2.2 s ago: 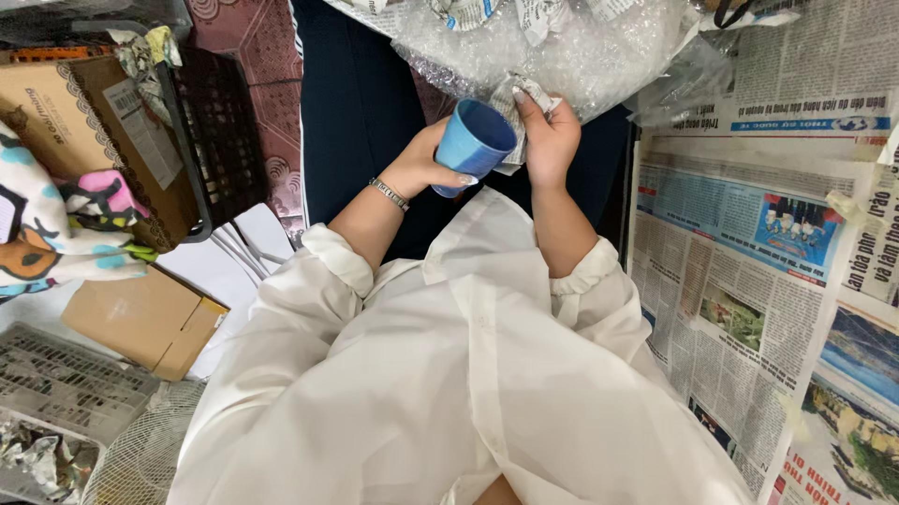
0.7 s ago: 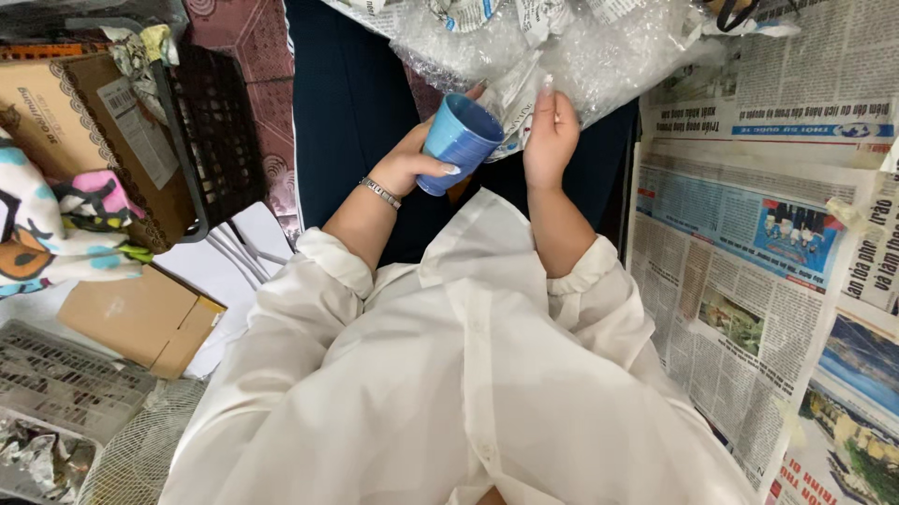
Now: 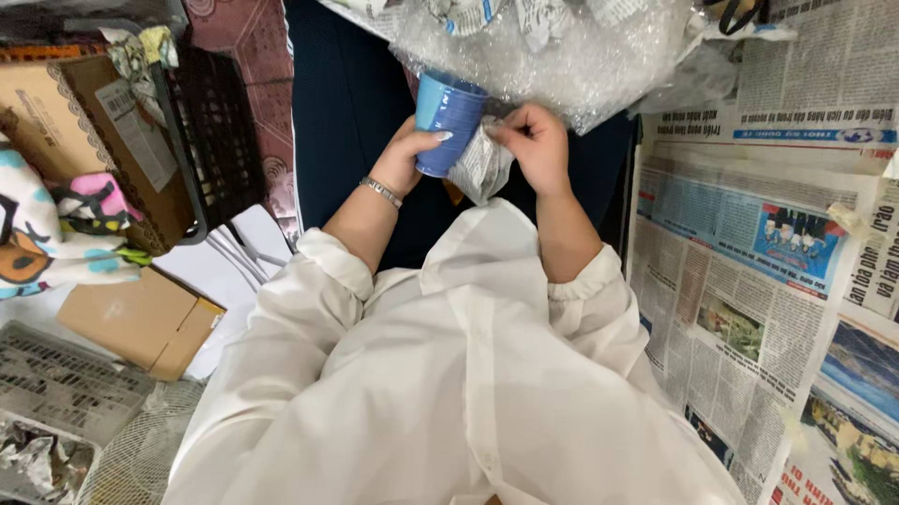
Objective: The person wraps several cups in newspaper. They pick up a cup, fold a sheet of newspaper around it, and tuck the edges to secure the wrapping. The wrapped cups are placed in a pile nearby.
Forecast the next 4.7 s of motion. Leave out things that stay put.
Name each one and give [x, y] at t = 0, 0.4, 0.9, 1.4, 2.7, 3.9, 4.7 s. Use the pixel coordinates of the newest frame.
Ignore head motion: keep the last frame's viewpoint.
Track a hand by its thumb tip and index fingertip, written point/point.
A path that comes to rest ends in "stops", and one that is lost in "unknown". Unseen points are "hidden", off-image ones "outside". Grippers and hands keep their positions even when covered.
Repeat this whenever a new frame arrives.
blue ceramic cup: [447, 123] [449, 128] [444, 116] [427, 114] [435, 121] [394, 120] [445, 154]
newspaper sheet: [482, 161] [517, 133] [531, 99] [508, 118] [508, 126] [472, 137] [550, 132]
left hand: [438, 134]/[457, 112] [437, 137]/[459, 111] [430, 134]/[462, 110] [417, 113]/[444, 91] [431, 148]/[448, 110] [387, 133]/[412, 110] [434, 190]/[464, 136]
right hand: [495, 130]/[509, 133] [561, 101]/[551, 100] [568, 94]/[558, 98] [527, 115]/[570, 66] [531, 119]/[545, 117] [498, 162]/[499, 122] [564, 123]/[549, 127]

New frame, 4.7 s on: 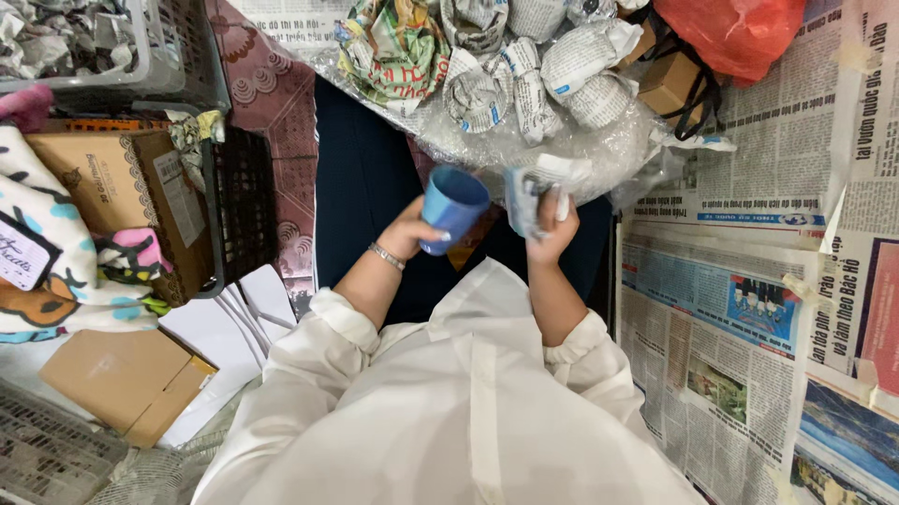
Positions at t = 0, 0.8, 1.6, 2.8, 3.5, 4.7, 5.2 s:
blue ceramic cup: [451, 208] [441, 203] [448, 206] [432, 190] [460, 206] [553, 191] [601, 243]
newspaper sheet: [542, 194] [504, 182] [484, 139] [511, 150] [517, 142] [548, 138] [610, 198]
left hand: [441, 238]/[468, 194] [435, 223]/[450, 190] [428, 223]/[463, 194] [416, 202]/[450, 183] [451, 227]/[473, 203] [523, 210]/[566, 159] [583, 269]/[616, 217]
right hand: [554, 186]/[542, 189] [556, 188]/[539, 178] [492, 206]/[496, 167] [583, 185]/[579, 168] [580, 178]/[574, 145] [606, 118]/[620, 107] [654, 210]/[693, 203]

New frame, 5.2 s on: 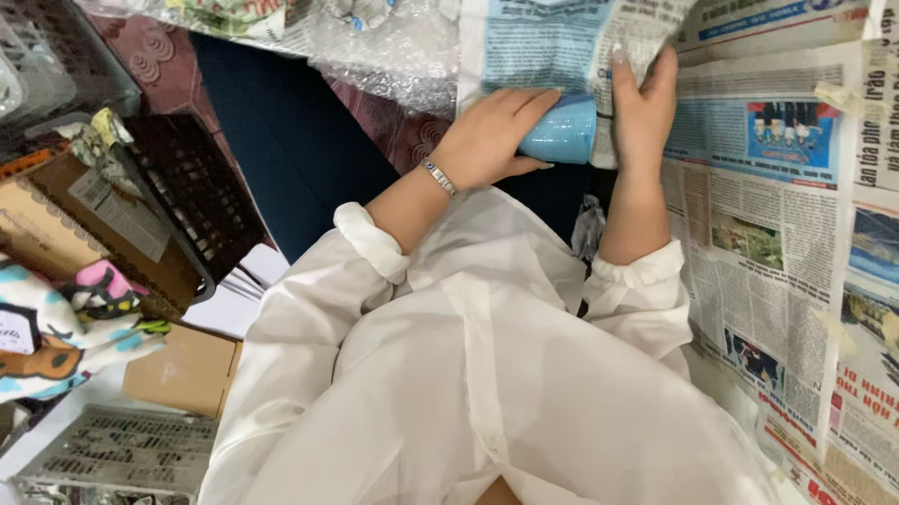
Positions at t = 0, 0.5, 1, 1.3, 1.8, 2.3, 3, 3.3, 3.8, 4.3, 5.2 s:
blue ceramic cup: [553, 128] [575, 107] [571, 102] [582, 90] [578, 153] [586, 167] hidden hidden hidden hidden hidden
newspaper sheet: [556, 63] [606, 71] [616, 72] [621, 62] [604, 97] [600, 124] [578, 130] [581, 131] [596, 122] [576, 132] [556, 148]
left hand: [543, 166]/[560, 89] [552, 139]/[583, 69] [522, 147]/[577, 78] [538, 139]/[588, 65] [561, 172]/[574, 129] [571, 160]/[561, 148] [558, 206]/[569, 156] [557, 192]/[573, 139] [561, 145]/[558, 115] [532, 118]/[503, 122] [468, 120]/[457, 117]
right hand: [619, 57]/[667, 28] [557, 157]/[600, 104] [556, 163]/[606, 79] [576, 130]/[616, 73] [591, 175]/[607, 128] [570, 200]/[590, 148] [585, 154]/[594, 124] [590, 148]/[610, 119] [568, 197]/[586, 131] [563, 215]/[585, 141] [559, 218]/[580, 167]

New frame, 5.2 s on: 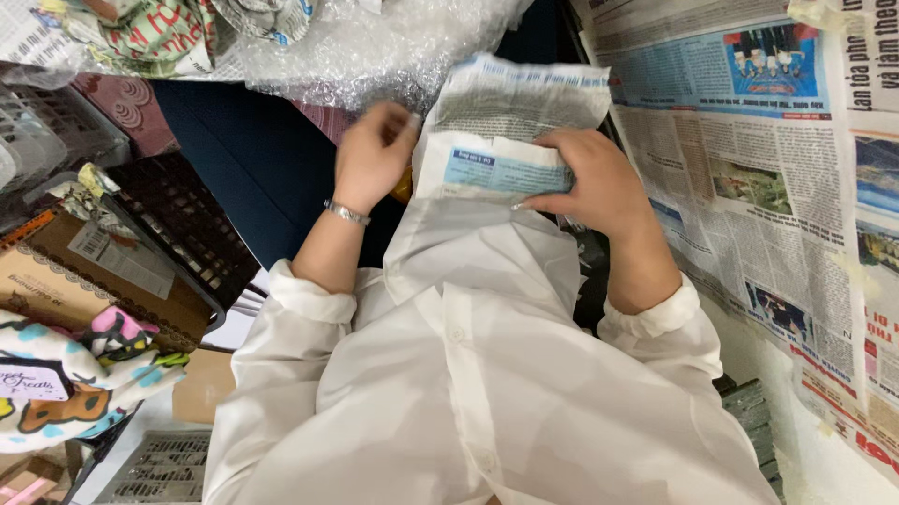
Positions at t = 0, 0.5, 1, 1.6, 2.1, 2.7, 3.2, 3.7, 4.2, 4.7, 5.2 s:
blue ceramic cup: hidden hidden hidden hidden hidden hidden hidden hidden [345, 101] [370, 118] [394, 135]
newspaper sheet: [508, 137] [516, 142] [514, 127] [514, 142] [518, 152] [519, 140] [476, 134] [357, 151] [337, 95] [339, 117] [366, 138]
left hand: [416, 124]/[407, 123] [508, 195]/[528, 144] [512, 200]/[511, 125] [501, 172]/[508, 132] [506, 191]/[498, 137] [503, 171]/[507, 106] [466, 168]/[459, 96] [368, 161]/[320, 119] [382, 145]/[330, 90] [398, 162]/[357, 98] [407, 200]/[393, 121]
right hand: [524, 210]/[538, 152] [528, 209]/[539, 141] [509, 213]/[523, 143] [528, 200]/[537, 127] [534, 193]/[537, 130] [556, 162]/[543, 103] [497, 155]/[503, 90] [355, 138]/[378, 96] [362, 174]/[359, 137] [348, 160]/[355, 146] [360, 166]/[394, 53]

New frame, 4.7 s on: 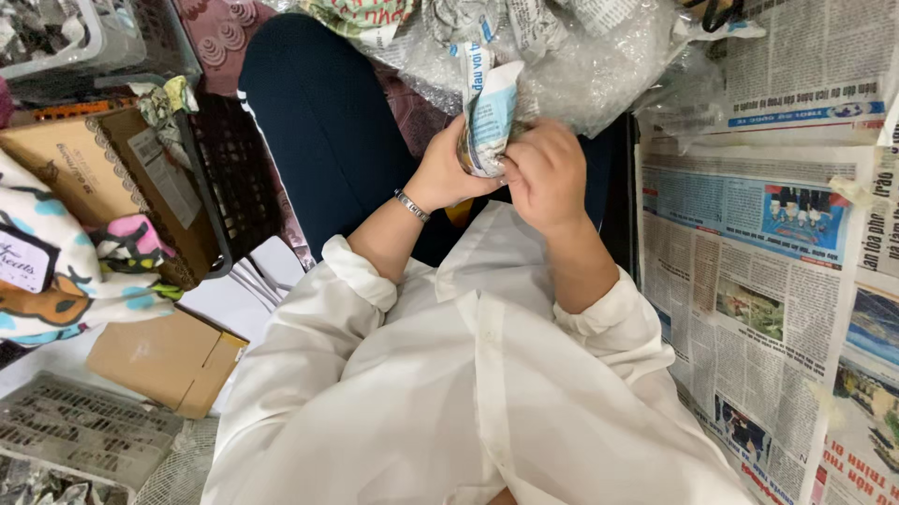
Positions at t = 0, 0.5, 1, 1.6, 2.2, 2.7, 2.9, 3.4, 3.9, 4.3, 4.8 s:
blue ceramic cup: [499, 135] [512, 156] hidden hidden hidden hidden hidden hidden hidden [509, 165] hidden
newspaper sheet: [487, 123] [510, 148] [513, 181] [499, 152] [500, 145] [508, 169] [498, 147] [488, 155] [491, 162] [512, 164] [512, 189]
left hand: [504, 180]/[493, 116] [500, 213]/[513, 146] [497, 231]/[524, 166] [504, 187]/[499, 123] [505, 181]/[492, 116] [500, 191]/[506, 138] [504, 182]/[498, 125] [504, 181]/[487, 122] [503, 188]/[493, 128] [505, 203]/[502, 134] [506, 206]/[515, 155]
right hand: [495, 158]/[508, 150] [522, 166]/[602, 94] [532, 160]/[528, 141] [495, 168]/[502, 163] [484, 172]/[515, 177] [487, 206]/[498, 179] [488, 173]/[508, 150] [508, 157]/[517, 167] [513, 151]/[522, 173] [566, 137]/[575, 106] [542, 170]/[523, 144]

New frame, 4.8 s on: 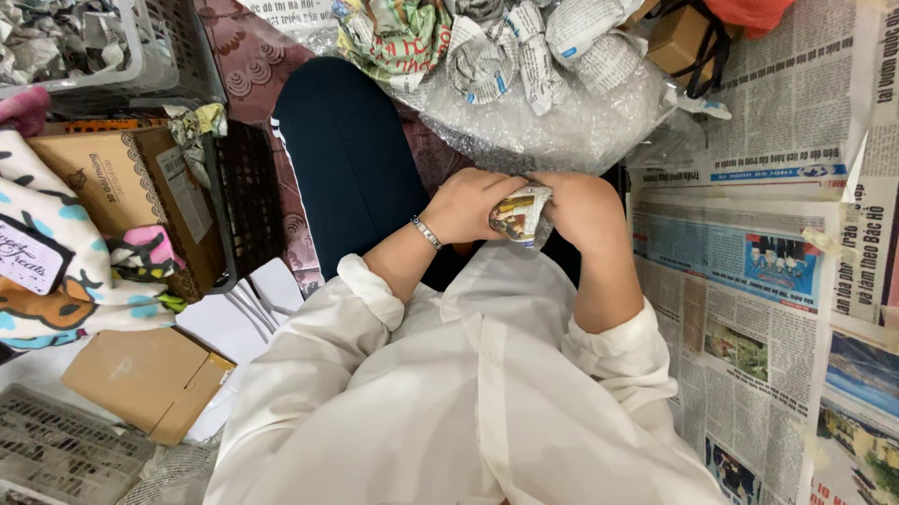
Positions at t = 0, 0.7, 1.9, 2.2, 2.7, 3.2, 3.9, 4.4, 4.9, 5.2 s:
newspaper sheet: [520, 215] [521, 207] [510, 193] [517, 188] [505, 188] [535, 207] [557, 240] [549, 232] [561, 253] [562, 251]
left hand: [513, 230]/[525, 183] [507, 231]/[521, 176] [506, 235]/[520, 175] [513, 227]/[512, 159] [498, 184]/[531, 162] [547, 231]/[580, 240] [572, 253]/[575, 205] [540, 234]/[581, 205] [563, 279]/[596, 234] [582, 237]/[599, 234]
right hand: [548, 200]/[532, 175] [542, 195]/[539, 177] [528, 220]/[538, 205] [529, 211]/[542, 204] [538, 226]/[542, 224] [533, 264]/[570, 188] [530, 251]/[563, 217] [523, 254]/[565, 213] [526, 248]/[546, 220] [522, 251]/[550, 218]

